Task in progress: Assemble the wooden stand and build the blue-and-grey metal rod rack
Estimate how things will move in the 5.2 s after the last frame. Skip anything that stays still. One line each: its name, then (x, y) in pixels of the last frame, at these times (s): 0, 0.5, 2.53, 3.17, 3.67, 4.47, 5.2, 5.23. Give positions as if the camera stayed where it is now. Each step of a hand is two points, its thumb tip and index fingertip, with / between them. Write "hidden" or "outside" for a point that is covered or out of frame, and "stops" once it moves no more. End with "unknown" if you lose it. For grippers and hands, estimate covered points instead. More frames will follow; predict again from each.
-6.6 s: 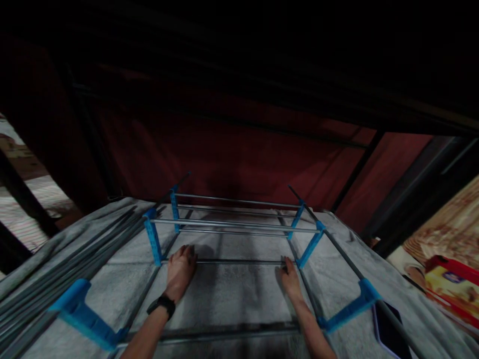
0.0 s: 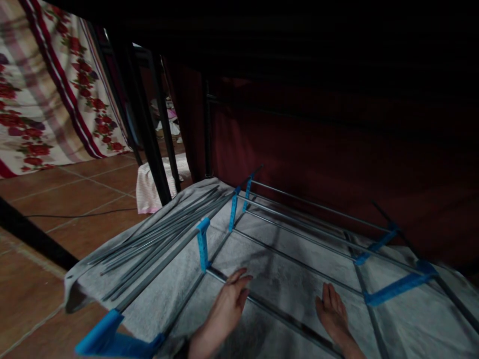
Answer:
grey metal rod: hidden hidden (270, 305) (271, 263) (274, 255) (277, 258) (274, 277) (272, 276)
left hand: (245, 289)/(256, 278) (89, 270)/(108, 240) unknown
right hand: (319, 299)/(326, 287) (319, 301)/(327, 289) (342, 301)/(341, 297) (359, 282)/(360, 282) (346, 282)/(349, 280) unknown

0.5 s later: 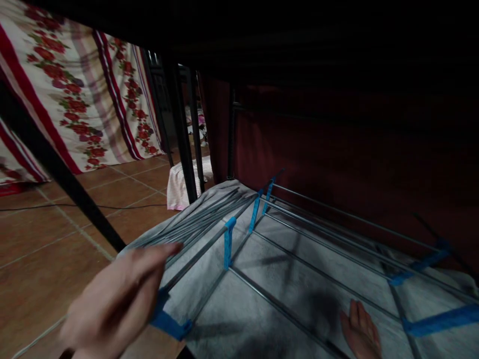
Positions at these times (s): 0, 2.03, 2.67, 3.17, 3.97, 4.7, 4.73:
grey metal rod: hidden (290, 311) (292, 268) (295, 259) (297, 264) (294, 283) (292, 281)
right hand: (345, 316)/(354, 305) (374, 320)/(373, 315) (396, 302)/(397, 302) (378, 300)/(382, 298) unknown

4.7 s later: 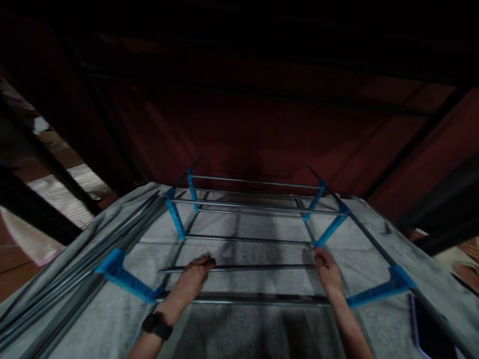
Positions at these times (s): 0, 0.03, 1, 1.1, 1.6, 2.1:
left hand: (204, 273)/(218, 265) (204, 272)/(218, 264) (261, 242)/(268, 240) stops
right hand: (314, 259)/(313, 252) (318, 256)/(317, 250) (315, 249)/(317, 246) stops

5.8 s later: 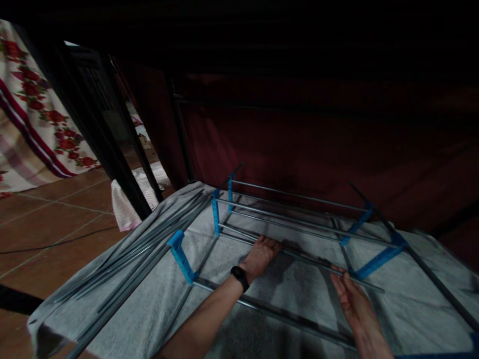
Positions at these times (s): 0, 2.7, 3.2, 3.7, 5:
grey metal rod: (288, 252) (284, 240) (286, 240) (283, 240) (282, 240)
left hand: (271, 252)/(281, 247) (364, 267)/(357, 267) (366, 268)/(356, 266) (363, 266)/(356, 267) (360, 265)/(355, 265)
right hand: (340, 273)/(338, 271) (358, 267)/(353, 261) (357, 267)/(354, 262) (358, 268)/(352, 261) (358, 271)/(353, 261)

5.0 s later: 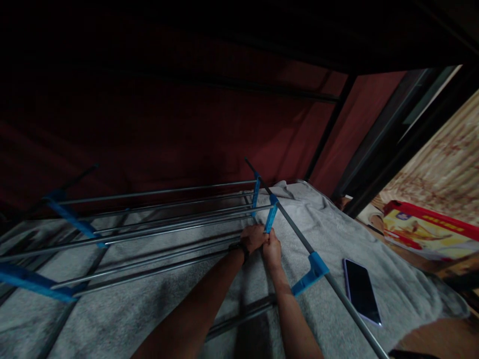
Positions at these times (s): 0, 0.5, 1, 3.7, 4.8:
grey metal rod: (186, 255) (175, 258) (167, 266) (167, 266) (176, 259)
left hand: (267, 235)/(265, 235) (260, 244)/(261, 234) (51, 320)/(30, 311) (116, 296)/(116, 290) (238, 251)/(244, 247)

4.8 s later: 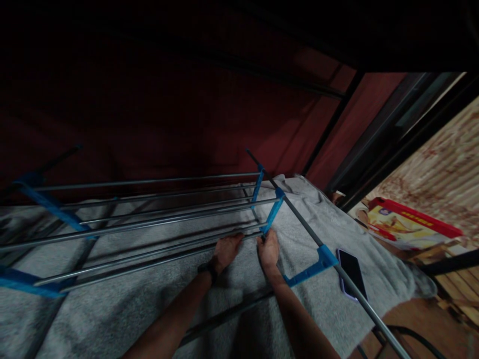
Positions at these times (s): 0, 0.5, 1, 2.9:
left hand: (240, 242)/(245, 238) (240, 243)/(246, 238) (240, 243)/(246, 238) (61, 302)/(60, 297)

